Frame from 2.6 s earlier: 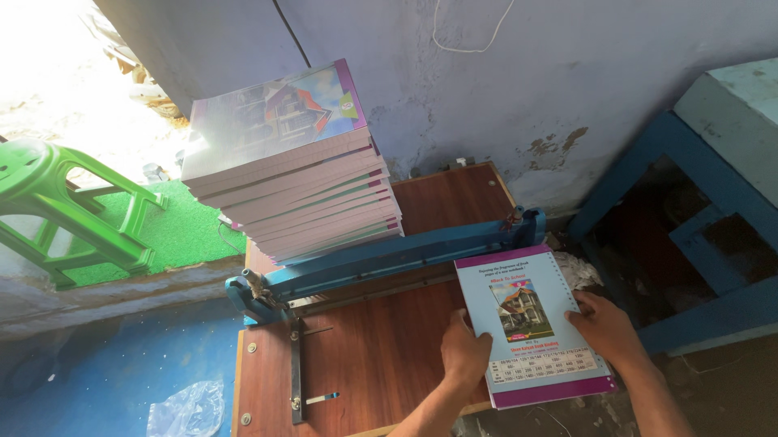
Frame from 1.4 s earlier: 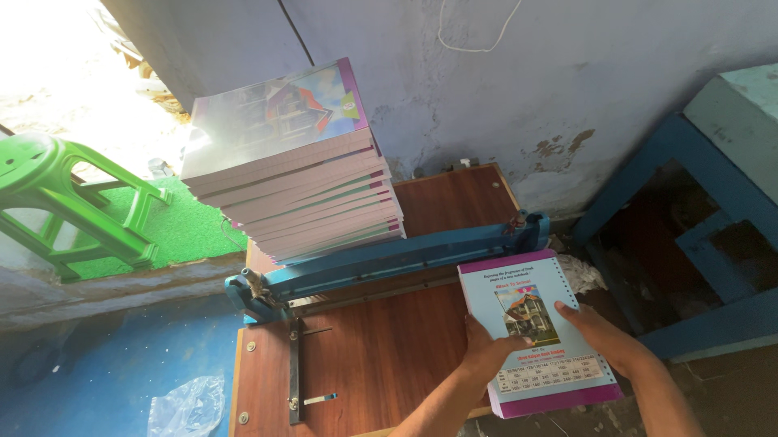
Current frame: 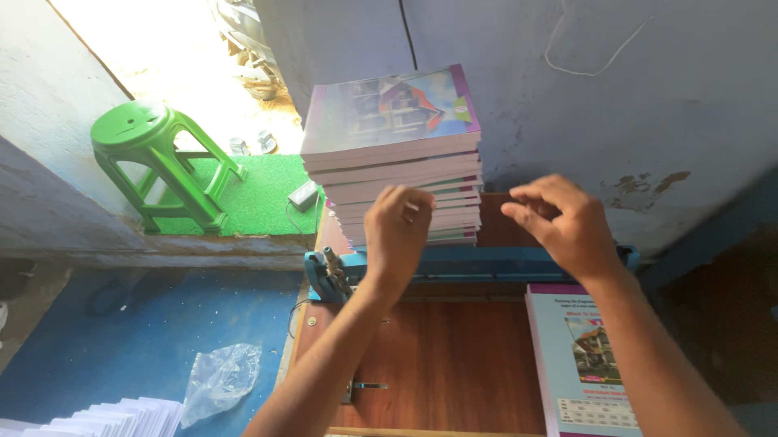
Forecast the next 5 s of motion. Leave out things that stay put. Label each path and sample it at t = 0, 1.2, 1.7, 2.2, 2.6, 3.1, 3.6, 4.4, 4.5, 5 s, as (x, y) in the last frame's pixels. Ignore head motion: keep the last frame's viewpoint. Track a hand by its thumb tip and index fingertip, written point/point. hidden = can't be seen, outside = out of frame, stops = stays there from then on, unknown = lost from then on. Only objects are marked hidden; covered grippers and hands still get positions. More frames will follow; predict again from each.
paper bundle with glossy house-picture cover: (389, 110) (389, 110) (385, 108) (382, 104) (379, 99) (380, 93) (386, 74) (423, 218) (426, 256) (435, 328)
left hand: (426, 203)/(430, 201) (398, 144)/(390, 137) (404, 144)/(391, 140) (404, 139)/(398, 128) (395, 112)/(395, 110) (352, 114)/(354, 105) (287, 73)/(285, 74) (318, 204)/(317, 194) (333, 248)/(337, 239) (371, 328)/(372, 321)
right hand: (507, 210)/(516, 195) (426, 142)/(429, 133) (428, 138)/(427, 135) (419, 123)/(421, 120) (440, 114)/(437, 86) (443, 78)/(445, 69) (464, 42)/(463, 39) (518, 185)/(520, 177) (508, 233)/(508, 230) (496, 319)/(492, 312)

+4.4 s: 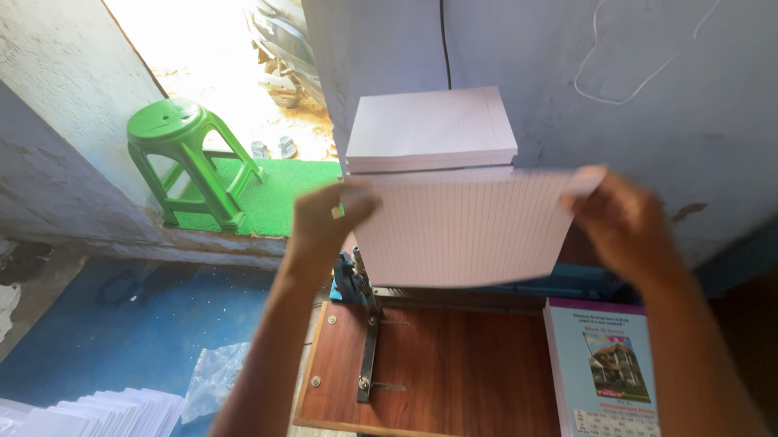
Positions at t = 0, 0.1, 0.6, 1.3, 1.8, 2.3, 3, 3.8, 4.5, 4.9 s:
paper bundle with glossy house-picture cover: (462, 228) (461, 266) (459, 340) (456, 336) (455, 333) (455, 332) (460, 328) (449, 349) (444, 342) (441, 343)
left hand: (374, 206)/(372, 197) (380, 250)/(383, 241) (401, 333)/(402, 326) (393, 331)/(395, 315) (392, 330)/(396, 325) (392, 327)/(396, 324) (388, 345)/(395, 334) (384, 374)/(394, 361) (389, 367)/(388, 346) (393, 378)/(373, 373)
right hand: (567, 201)/(567, 194) (552, 247)/(549, 245) (524, 333)/(519, 325) (523, 329)/(513, 318) (521, 326)/(513, 321) (527, 328)/(524, 319) (541, 339)/(533, 340) (520, 378)/(517, 375) (505, 363)/(505, 362) (503, 370)/(504, 365)

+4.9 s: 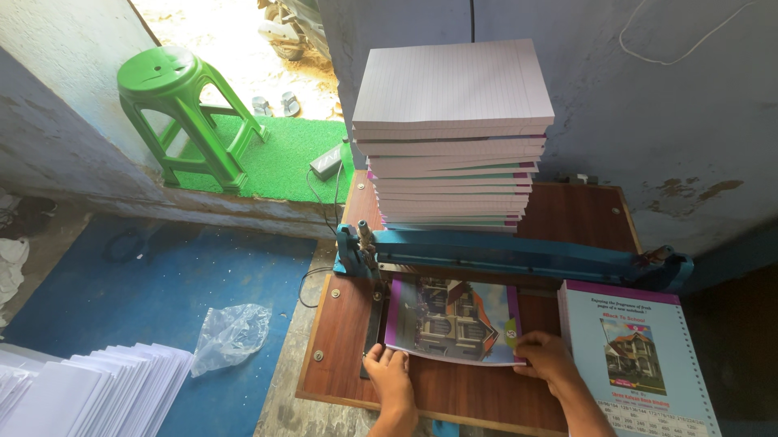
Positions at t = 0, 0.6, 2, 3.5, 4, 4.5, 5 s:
left hand: (401, 353)/(381, 345) (398, 348)/(406, 350) (399, 347)/(404, 349) (395, 346)/(398, 346) stops
right hand: (515, 348)/(516, 343) (510, 350)/(512, 341) (506, 314)/(507, 299) (498, 365)/(503, 329) (498, 362)/(501, 329) (490, 361)/(494, 329) (488, 358)/(495, 325)

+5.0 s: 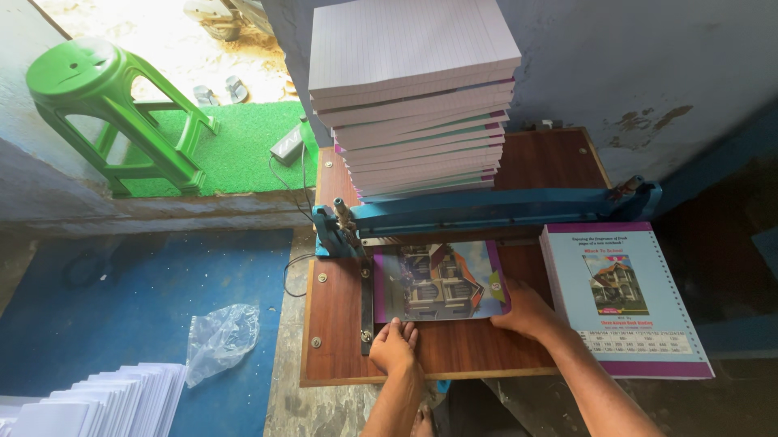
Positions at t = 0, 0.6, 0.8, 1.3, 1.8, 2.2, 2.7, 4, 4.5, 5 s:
paper bundle with glossy house-picture cover: (439, 282) (440, 283) (440, 282) (442, 285) (448, 289) (458, 295) (475, 277) (615, 295) (649, 294) (647, 294)
left hand: (394, 321)/(397, 322) (394, 321)/(397, 322) (394, 321)/(397, 322) (396, 322)/(398, 324) (399, 333)/(402, 334) (477, 364)/(460, 326) (462, 309)/(474, 286) (561, 285)/(550, 279) (597, 281)/(586, 272) (594, 281)/(582, 265)
right hand: (494, 318)/(494, 286) (494, 319)/(495, 287) (495, 317)/(495, 285) (490, 320)/(497, 286) (513, 305)/(507, 307) (519, 309)/(516, 314) (538, 274)/(528, 278) (662, 301)/(659, 294) (689, 300)/(693, 296) (684, 301)/(692, 295)

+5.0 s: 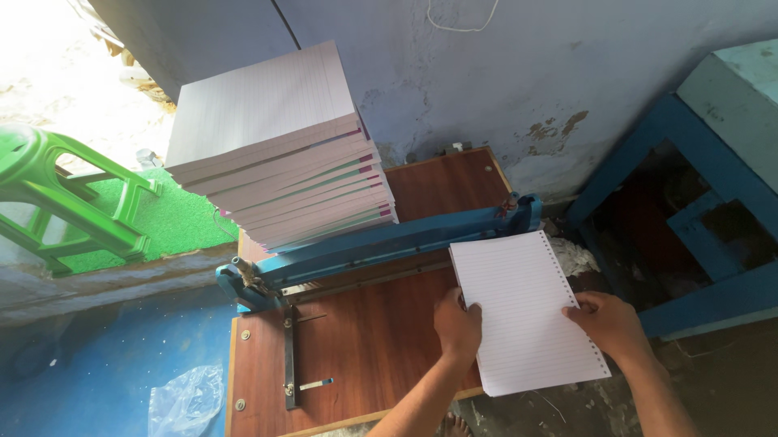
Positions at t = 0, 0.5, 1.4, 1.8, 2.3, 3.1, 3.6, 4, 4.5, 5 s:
paper bundle with glossy house-picture cover: (528, 312) (531, 312) (512, 318) stops
bundle of white lined sheets: (260, 103) (260, 103) (260, 103) (260, 103) (260, 103) (260, 103) (261, 108) (258, 103) (256, 90) (254, 79)
left hand: (475, 307)/(467, 292) (505, 315)/(471, 302) (426, 269)/(429, 281) (323, 205)/(323, 209) (249, 149)/(238, 135) (264, 148)/(252, 149) (280, 140)/(263, 127) (267, 125)/(272, 120) (216, 120)/(224, 112) (110, 105)/(101, 101)
right hand: (566, 313)/(577, 305) (566, 291)/(574, 300) (561, 256)/(569, 257) (406, 209)/(412, 201) (308, 144)/(313, 128) (305, 136)/(311, 125) (301, 124)/(307, 119) (299, 113)/(295, 99) (295, 79)/(296, 72) (302, 40)/(311, 29)

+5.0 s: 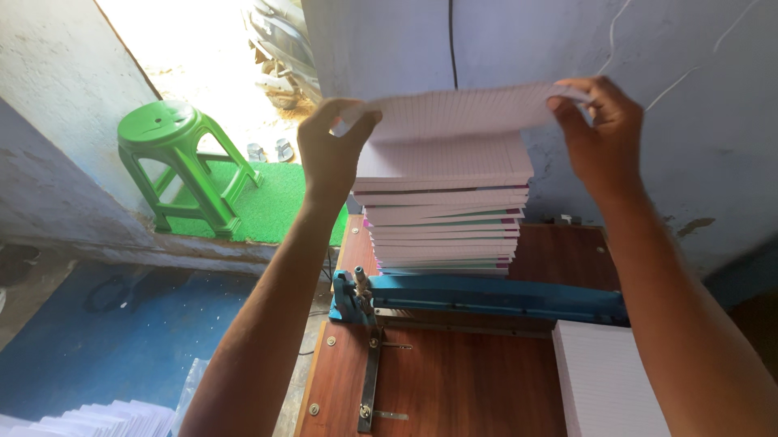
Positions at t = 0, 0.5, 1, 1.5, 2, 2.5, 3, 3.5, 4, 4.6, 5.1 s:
bundle of white lined sheets: (459, 114) (480, 205) (467, 343) (463, 364) (464, 362) (463, 366) (459, 375) (455, 370) (447, 364) stops
left hand: (377, 113)/(369, 108) (393, 180)/(383, 175) (406, 335)/(404, 329) (401, 362)/(399, 348) (401, 356)/(405, 353) (403, 358)/(404, 354) (378, 403)/(404, 383) (388, 402)/(403, 386) (385, 401)/(379, 363) (397, 401)/(394, 399) (392, 396)/(396, 394)
right hand: (553, 98)/(557, 90) (592, 180)/(594, 172) (538, 339)/(536, 331) (533, 369)/(524, 351) (533, 360)/(521, 349) (566, 360)/(543, 355) (544, 399)/(536, 398) (529, 406)/(530, 401) (514, 394)/(522, 387) (511, 402)/(513, 396) (498, 406)/(511, 394)

